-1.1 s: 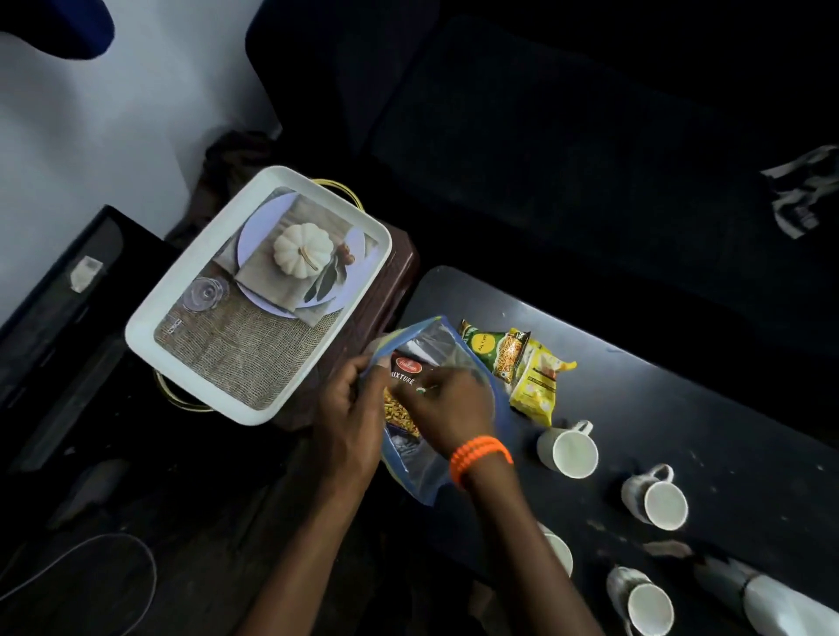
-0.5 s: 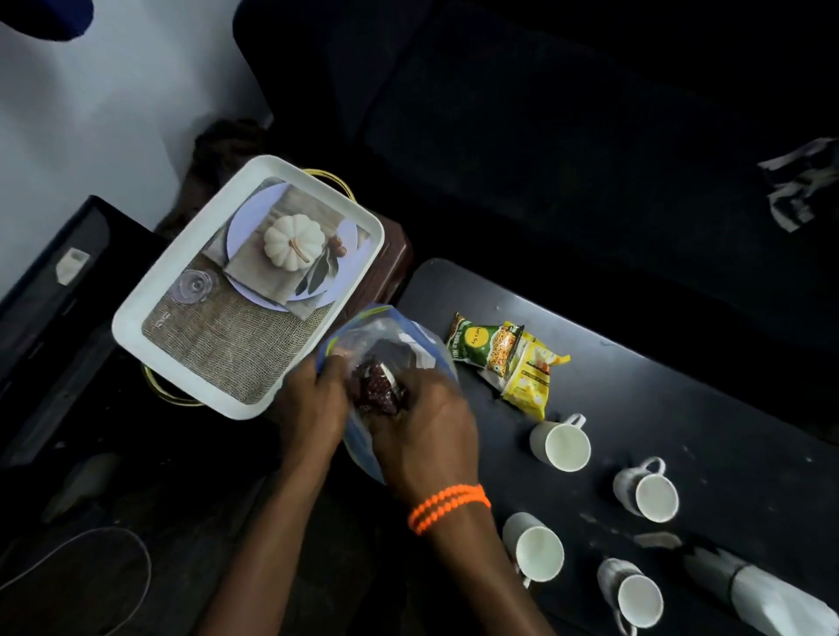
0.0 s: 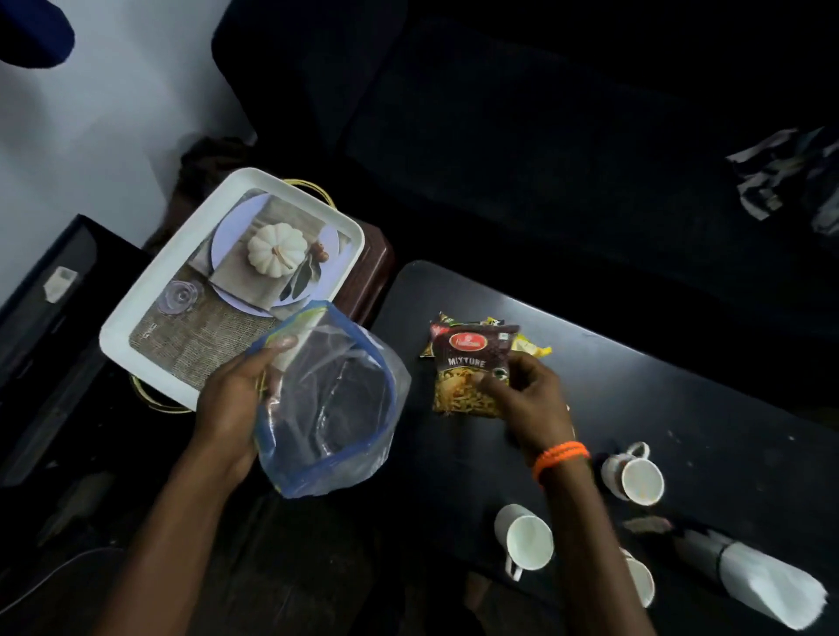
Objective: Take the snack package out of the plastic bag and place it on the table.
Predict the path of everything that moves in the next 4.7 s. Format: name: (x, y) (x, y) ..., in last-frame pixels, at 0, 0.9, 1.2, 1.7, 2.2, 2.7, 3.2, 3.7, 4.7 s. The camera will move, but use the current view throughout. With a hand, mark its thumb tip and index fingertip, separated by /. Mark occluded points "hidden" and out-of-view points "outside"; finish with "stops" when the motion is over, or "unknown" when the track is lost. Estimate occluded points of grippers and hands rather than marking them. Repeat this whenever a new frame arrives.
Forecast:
clear plastic zip bag with blue rim: (330, 404) (568, 424) (635, 423) outside outside outside hidden hidden hidden
brown Mixture snack packet: (469, 371) (447, 372) (447, 372) (447, 372) (447, 372) (447, 372) (447, 372) (452, 374) (619, 378)
left hand: (296, 342)/(291, 347) (582, 415)/(567, 415) (614, 430)/(638, 411) outside outside outside (819, 465)/(821, 459) (432, 360)/(431, 359) (619, 354)/(617, 365)
right hand: (474, 381)/(486, 364) (578, 435)/(576, 418) (684, 494)/(698, 448) outside outside outside outside (478, 377)/(484, 355) (616, 379)/(641, 373)

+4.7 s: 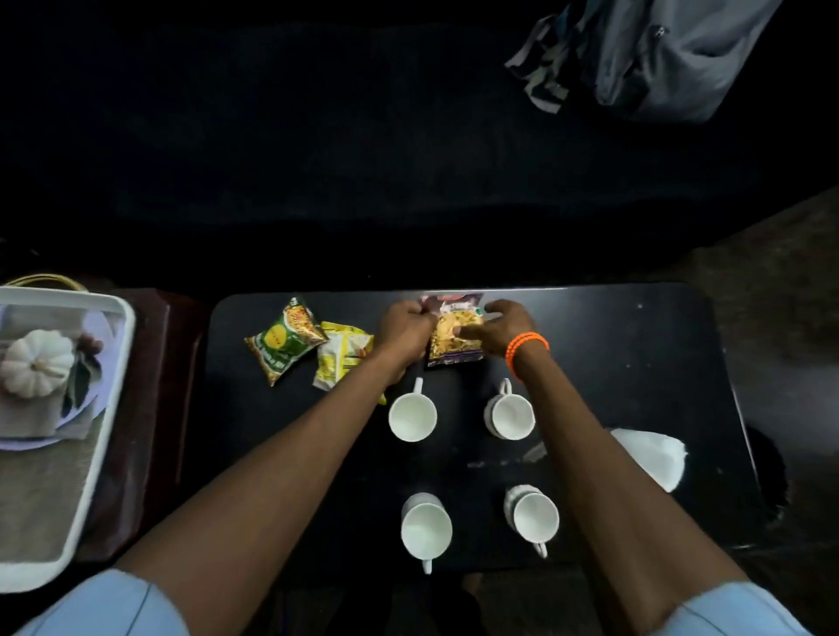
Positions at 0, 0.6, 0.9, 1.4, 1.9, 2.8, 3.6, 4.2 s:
yellow snack packet: (345, 357) (345, 357) (356, 347) (396, 338) (535, 329) (553, 344) (542, 338) (542, 332)
left hand: (436, 310)/(438, 321) (456, 339)/(446, 301) (367, 334)/(356, 321) (345, 333)/(356, 352) (508, 328)/(519, 316) (527, 322)/(541, 313) (514, 333)/(518, 309) (368, 302)/(365, 282)
right hand: (452, 332)/(483, 311) (471, 337)/(475, 303) (385, 339)/(408, 314) (381, 343)/(395, 331) (590, 344)/(549, 309) (567, 327)/(583, 305) (550, 352)/(556, 309) (539, 344)/(558, 304)

